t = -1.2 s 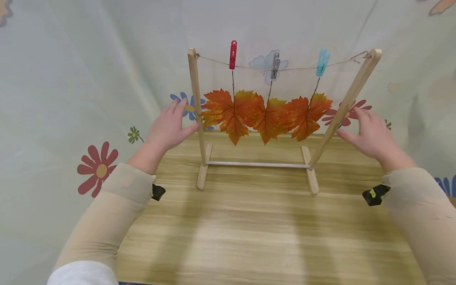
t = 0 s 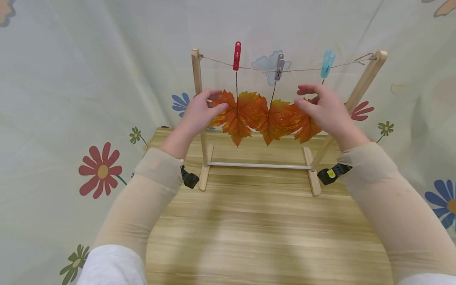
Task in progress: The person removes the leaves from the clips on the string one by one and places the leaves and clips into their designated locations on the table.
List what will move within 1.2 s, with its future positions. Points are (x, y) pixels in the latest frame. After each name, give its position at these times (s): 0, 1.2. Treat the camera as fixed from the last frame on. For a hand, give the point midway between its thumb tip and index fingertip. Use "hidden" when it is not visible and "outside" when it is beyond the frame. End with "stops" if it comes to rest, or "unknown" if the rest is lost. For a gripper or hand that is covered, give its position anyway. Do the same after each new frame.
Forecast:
left hand: (219, 100) (234, 87)
right hand: (287, 95) (252, 66)

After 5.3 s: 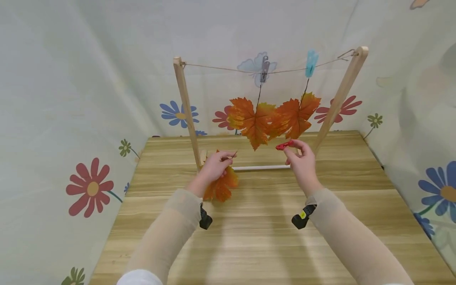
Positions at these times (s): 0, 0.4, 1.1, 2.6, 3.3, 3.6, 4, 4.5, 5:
red clothespin: (284, 146) (289, 164) (293, 182) (291, 187) stops
orange maple leaf: (219, 181) (219, 190) (220, 192) (215, 194) (220, 199) stops
left hand: (229, 157) (233, 170) (241, 180) (237, 188) (234, 168) (232, 161) (232, 149) (232, 135) (234, 125)
right hand: (279, 144) (284, 162) (289, 180) (288, 188) (293, 173) (295, 163) (299, 145) (302, 129) (299, 117)

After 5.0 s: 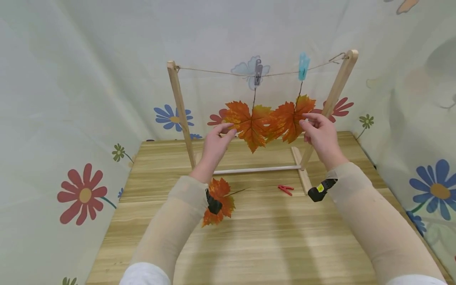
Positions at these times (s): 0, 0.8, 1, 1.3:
left hand: (229, 127) (239, 111) (243, 109) (245, 105)
right hand: (292, 119) (281, 96) (278, 89) (272, 81)

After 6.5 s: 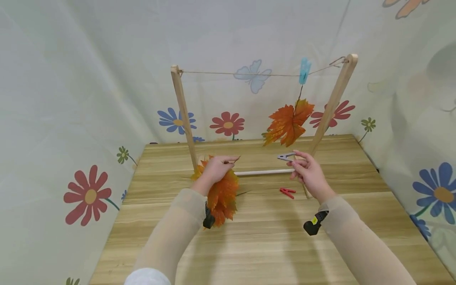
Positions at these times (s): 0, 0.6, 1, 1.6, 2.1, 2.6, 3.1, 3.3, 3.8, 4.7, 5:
gray clothespin: (286, 158) (290, 176) (290, 188) (291, 198) stops
orange maple leaf: (219, 184) (212, 191) (213, 197) (216, 202) (216, 203) (216, 202) (217, 208) stops
left hand: (230, 160) (225, 175) (224, 183) (227, 188) (227, 191) (226, 189) (225, 182) (226, 178) (233, 159) (242, 132) (244, 124)
right hand: (285, 157) (287, 177) (287, 187) (288, 196) (289, 199) (288, 201) (291, 197) (295, 191) (304, 161) (310, 128) (312, 120)

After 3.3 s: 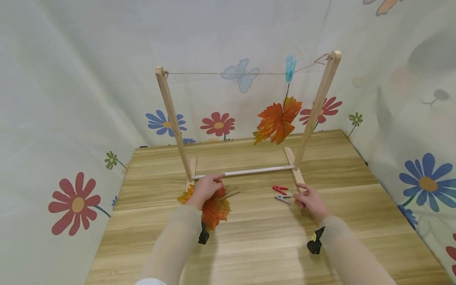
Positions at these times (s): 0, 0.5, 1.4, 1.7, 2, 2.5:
left hand: (218, 178) (224, 159) (232, 132) (234, 123) (236, 115) (256, 103)
right hand: (287, 188) (294, 158) (298, 125) (300, 117) (300, 109) (295, 92)

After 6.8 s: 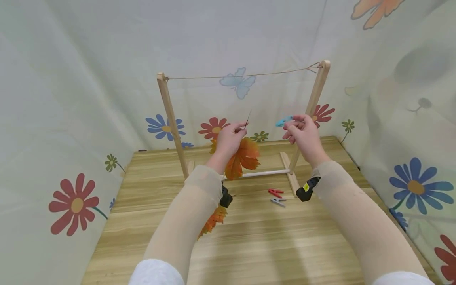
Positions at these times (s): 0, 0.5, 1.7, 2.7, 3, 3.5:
light blue clothespin: (284, 122) (282, 148) (280, 183) (277, 200) (278, 203) (277, 209)
orange maple leaf: (239, 156) (226, 166) (207, 180) (204, 198) (204, 204) (203, 207)
left hand: (241, 126) (232, 138) (220, 158) (213, 179) (213, 184) (213, 188)
right hand: (281, 121) (278, 148) (277, 183) (274, 200) (275, 203) (276, 208)

